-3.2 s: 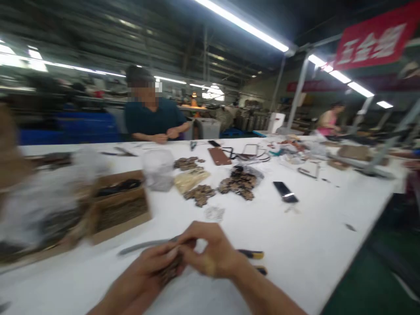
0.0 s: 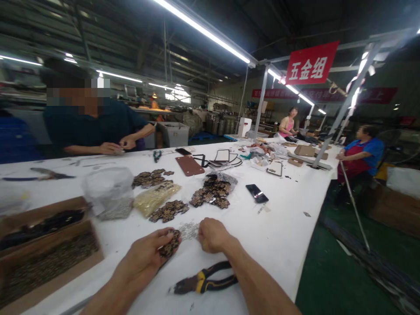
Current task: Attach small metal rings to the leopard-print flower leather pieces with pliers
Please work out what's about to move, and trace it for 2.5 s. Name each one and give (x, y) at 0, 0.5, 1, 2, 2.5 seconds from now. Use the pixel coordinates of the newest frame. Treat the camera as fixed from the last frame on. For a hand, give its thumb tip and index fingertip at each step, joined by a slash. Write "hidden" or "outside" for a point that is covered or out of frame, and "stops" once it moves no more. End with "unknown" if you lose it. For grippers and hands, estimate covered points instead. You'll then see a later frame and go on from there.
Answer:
leopard-print flower leather piece: (171, 244) (169, 259) hidden hidden hidden
small metal ring: hidden hidden (192, 245) (195, 264) (187, 254)
left hand: (180, 233)/(178, 227) (172, 243)/(171, 239) (188, 252)/(189, 248) (186, 273)/(187, 266) (189, 259)/(183, 260)
right hand: (207, 229)/(209, 219) (203, 239)/(206, 236) (195, 245)/(199, 241) (201, 255)/(202, 252) (192, 251)/(194, 250)

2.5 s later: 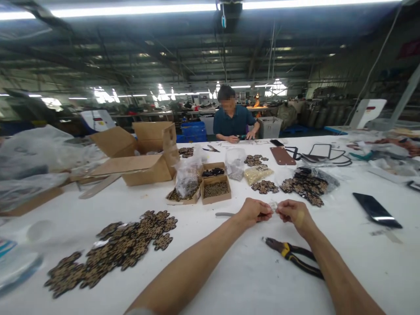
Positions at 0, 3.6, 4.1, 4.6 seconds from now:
gray-handled needle-nose pliers: (230, 214) (230, 214) (230, 214) (260, 210)
right hand: (278, 208)/(279, 209) (286, 196)/(285, 193) (284, 198)/(282, 195) (267, 184)/(268, 182)

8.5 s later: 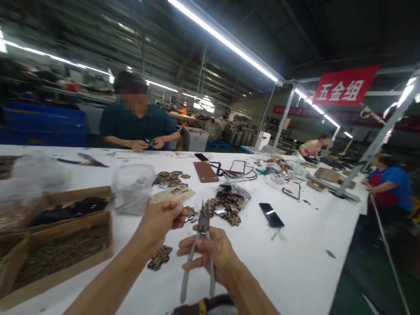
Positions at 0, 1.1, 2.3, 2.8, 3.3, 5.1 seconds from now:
gray-handled needle-nose pliers: (203, 234) (204, 237) (266, 200) (248, 206) (225, 214) (242, 215)
small metal ring: (185, 209) (190, 207) (198, 205) hidden hidden hidden
left hand: (188, 206)/(184, 210) (190, 207)/(188, 208) (194, 206)/(192, 203) (193, 207)/(187, 203) (196, 204)/(191, 202) (202, 207)/(196, 202)
right hand: (197, 242)/(195, 230) (195, 263)/(195, 235) (261, 204)/(260, 200) unknown

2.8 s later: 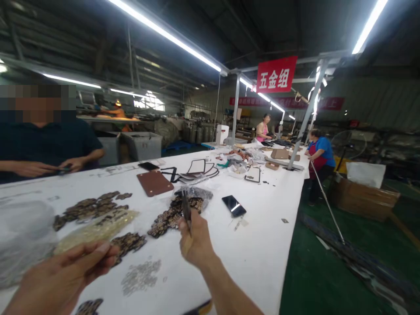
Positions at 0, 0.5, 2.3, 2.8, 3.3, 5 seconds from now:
gray-handled needle-nose pliers: (195, 217) (164, 238) (187, 232) (188, 229) (133, 267) outside
left hand: (114, 248)/(108, 244) (108, 246)/(103, 245) (125, 245)/(120, 239) (122, 245)/(116, 240) (71, 258)/(74, 258) unknown

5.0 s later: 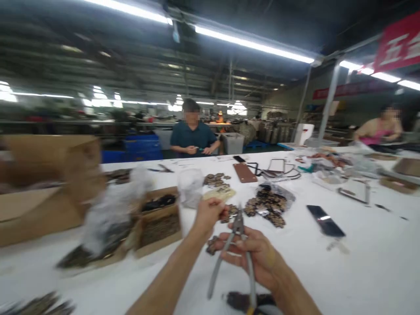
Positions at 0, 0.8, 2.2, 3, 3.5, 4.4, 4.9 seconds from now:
gray-handled needle-nose pliers: (238, 233) (228, 251) (233, 229) (240, 225) (238, 226) (231, 250) (238, 228)
small metal ring: hidden (228, 216) (229, 198) (233, 195) (232, 197) (231, 213) (232, 198)
right hand: (237, 250)/(229, 230) (233, 270)/(222, 244) (238, 250)/(225, 229) (244, 248)/(232, 230) (242, 249)/(229, 230) (235, 272)/(225, 244) (239, 252)/(228, 230)

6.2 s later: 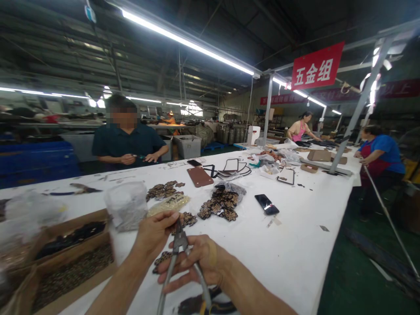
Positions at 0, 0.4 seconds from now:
gray-handled needle-nose pliers: (180, 246) (173, 272)
small metal ring: (178, 218) (177, 232)
left hand: (185, 215)/(181, 213) (183, 222)/(183, 225)
right hand: (186, 268)/(176, 250) (180, 288)/(174, 260)

